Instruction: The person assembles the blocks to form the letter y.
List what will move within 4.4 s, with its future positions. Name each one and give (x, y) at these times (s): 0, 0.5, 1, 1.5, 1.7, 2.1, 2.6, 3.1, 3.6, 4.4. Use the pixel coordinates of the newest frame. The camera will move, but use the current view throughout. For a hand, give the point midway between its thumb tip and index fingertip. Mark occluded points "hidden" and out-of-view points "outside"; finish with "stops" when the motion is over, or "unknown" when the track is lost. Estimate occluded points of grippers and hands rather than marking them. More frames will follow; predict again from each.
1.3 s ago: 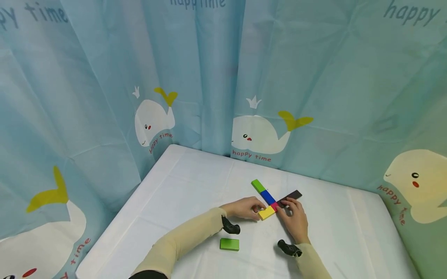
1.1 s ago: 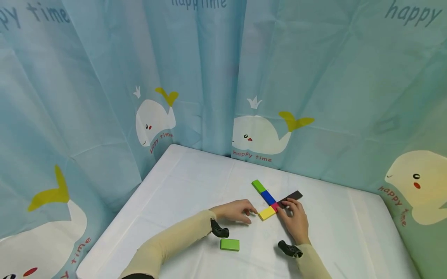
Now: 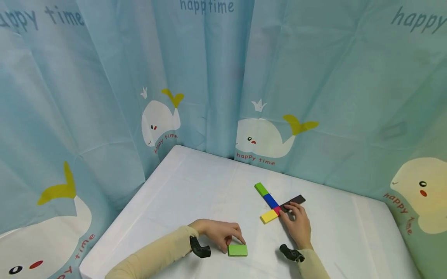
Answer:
green rectangular block: (237, 250) (246, 256) (247, 232) (248, 225) (249, 225) (251, 225) (252, 225) (255, 224) stops
left hand: (245, 249) (256, 258) (255, 233) (256, 226) (257, 227) (259, 227) (261, 226) (264, 226) stops

